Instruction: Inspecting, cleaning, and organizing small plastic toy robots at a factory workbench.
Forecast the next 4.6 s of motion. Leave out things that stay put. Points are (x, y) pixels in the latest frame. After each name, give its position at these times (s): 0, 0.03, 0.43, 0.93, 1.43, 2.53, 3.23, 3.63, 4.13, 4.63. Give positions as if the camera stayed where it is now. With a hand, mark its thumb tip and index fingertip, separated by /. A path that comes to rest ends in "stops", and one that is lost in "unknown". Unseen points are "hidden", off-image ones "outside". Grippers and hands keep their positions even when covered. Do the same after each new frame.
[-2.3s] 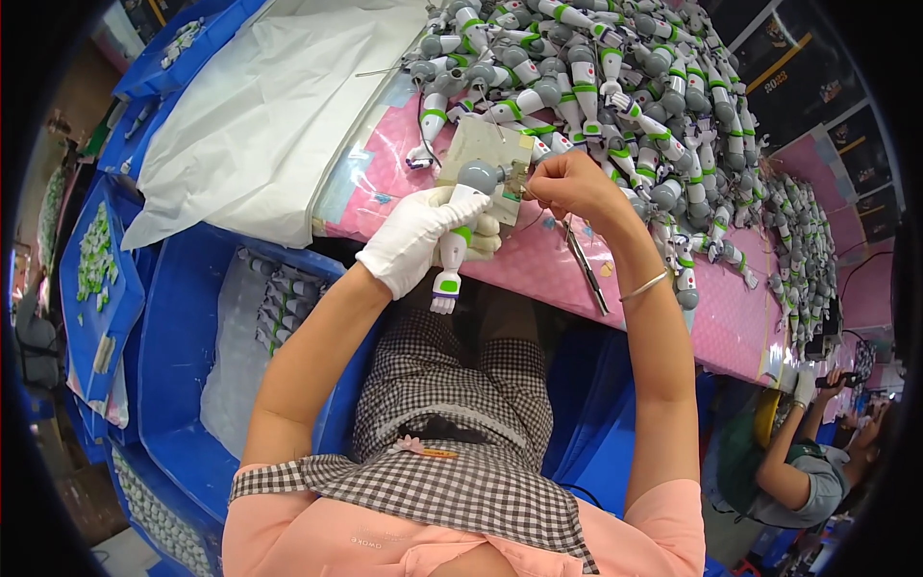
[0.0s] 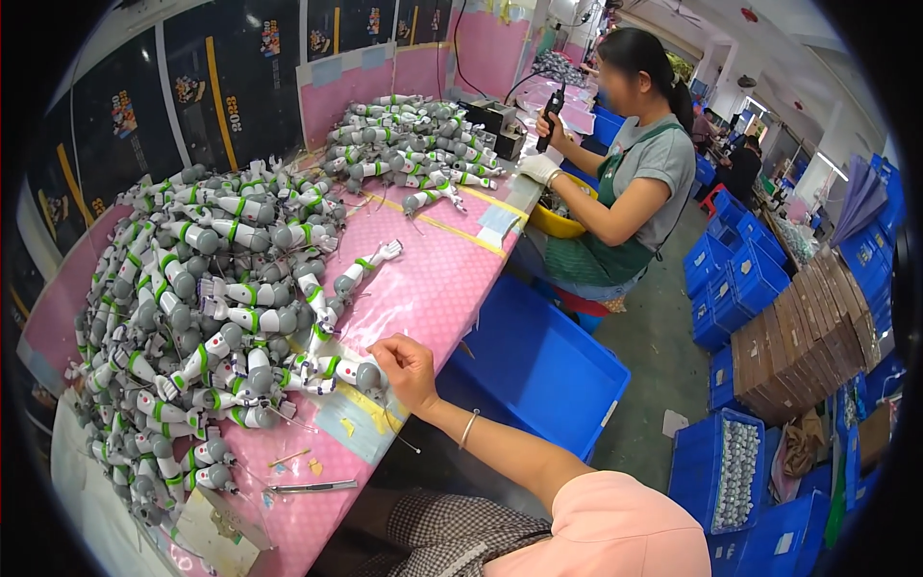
white and green toy robot arm: (337, 369) (337, 369) (337, 369) (337, 369) (337, 369) (335, 375) (327, 368) (319, 346) (280, 502) outside
metal tweezers: (313, 488) (313, 488) (313, 488) (313, 488) (313, 488) (313, 488) (296, 472) (280, 444) (273, 456) (266, 469)
left hand: outside outside outside outside outside outside (315, 470)/(304, 458) (292, 456)/(272, 436) (302, 483)/(230, 460) outside
right hand: (377, 348)/(375, 352) (376, 349)/(375, 352) (368, 346)/(369, 332) (376, 344)/(371, 335) (369, 359)/(363, 337) (359, 395)/(349, 362) (348, 380)/(337, 351) (333, 332)/(325, 304) (292, 505)/(255, 461) outside/(302, 573)

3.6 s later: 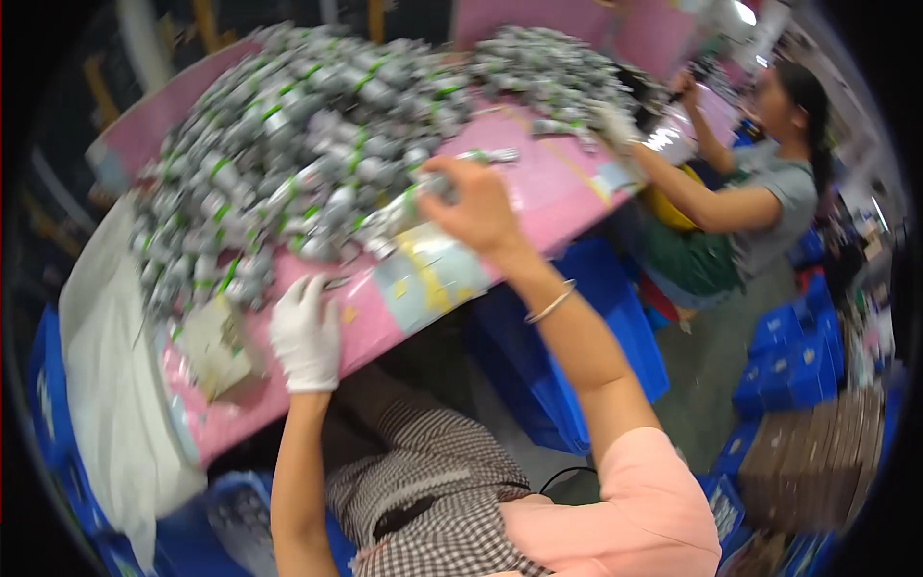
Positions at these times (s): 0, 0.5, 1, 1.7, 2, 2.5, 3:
white and green toy robot arm: (408, 203) (298, 321) (235, 433) (276, 463) (296, 460) (292, 456) (228, 415)
metal tweezers: (326, 286) (314, 294) (300, 303) stops
left hand: (331, 304)/(322, 277) (332, 315)/(273, 265) (191, 431)/(194, 388) (217, 442)/(267, 410) (248, 428)/(301, 413) (282, 418)/(313, 428) (217, 392)/(237, 382)
right hand: (427, 197)/(429, 170) (311, 326)/(298, 270) (322, 446)/(280, 413) (287, 372)/(283, 370) (285, 318)/(278, 314) (273, 337)/(273, 347) (257, 336)/(271, 344)

